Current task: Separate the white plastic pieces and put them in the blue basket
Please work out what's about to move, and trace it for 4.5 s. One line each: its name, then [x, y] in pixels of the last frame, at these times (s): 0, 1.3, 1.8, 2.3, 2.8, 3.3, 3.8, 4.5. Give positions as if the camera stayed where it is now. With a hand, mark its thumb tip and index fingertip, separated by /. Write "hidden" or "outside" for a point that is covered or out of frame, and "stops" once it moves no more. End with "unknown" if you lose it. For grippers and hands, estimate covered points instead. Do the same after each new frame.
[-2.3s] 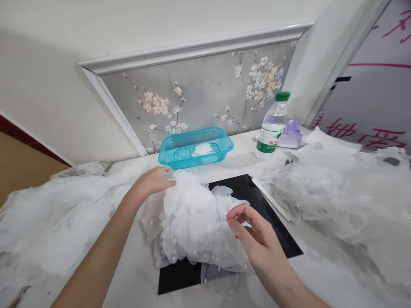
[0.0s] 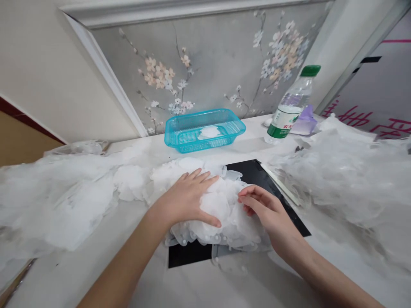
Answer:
translucent white plastic piece: hidden [224, 190] [223, 189] [181, 173] [196, 184] [209, 205] [214, 213] [213, 214]
translucent white plastic piece: hidden [230, 190] [228, 190] [262, 178] [263, 171] [224, 183] [211, 181] [210, 184]
left hand: [222, 225]/[219, 179] [229, 185]/[230, 177] [222, 191]/[221, 166] [190, 163]/[195, 158] [198, 152]/[231, 153] [209, 164]/[235, 163] [201, 158]/[241, 155] [198, 158]/[236, 154]
right hand: [241, 196]/[243, 199] [240, 195]/[244, 193] [239, 196]/[237, 184] [273, 174]/[276, 180] [278, 180]/[282, 183] [243, 211]/[236, 210] [261, 210]/[257, 207] [260, 211]/[255, 207]

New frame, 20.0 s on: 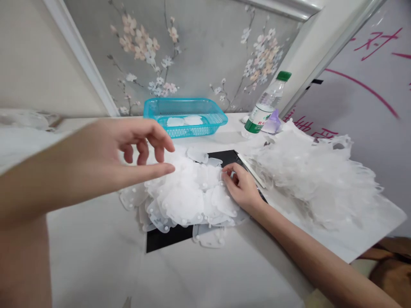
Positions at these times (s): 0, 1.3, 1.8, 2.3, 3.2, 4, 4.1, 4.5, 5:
small stack of white plastic pieces: hidden hidden hidden hidden hidden [186, 167] [186, 167] [185, 172] [199, 168]
right hand: [224, 175]/[223, 173] [224, 177]/[223, 174] [223, 177]/[222, 175] [223, 177]/[223, 174] [223, 176]/[223, 175] [211, 196]/[202, 182] [211, 198]/[200, 182] [226, 181]/[215, 163] [210, 211]/[196, 184]

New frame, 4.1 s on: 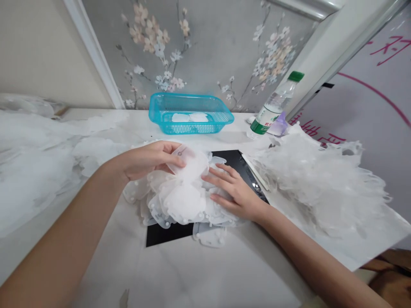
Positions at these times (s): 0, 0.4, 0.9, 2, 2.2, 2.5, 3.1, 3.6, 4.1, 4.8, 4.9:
small stack of white plastic pieces: [191, 163] [190, 168] [204, 164] [178, 140] [172, 135] [173, 135] [176, 140] [177, 142] [200, 162] [213, 183] [212, 177]
translucent white plastic piece: hidden hidden hidden hidden hidden hidden [211, 175] [217, 175] [214, 184] [218, 183] [215, 178]
left hand: [191, 167]/[193, 163] [188, 173]/[185, 174] [200, 151]/[206, 161] unknown
right hand: [213, 196]/[203, 179] [230, 180]/[220, 161] [213, 209]/[200, 181] [234, 175]/[231, 171] [223, 184]/[221, 177] [219, 186]/[221, 178] [221, 182]/[220, 173] [229, 172]/[230, 173] [232, 181]/[229, 183] [234, 173]/[232, 175] [234, 171]/[233, 172]

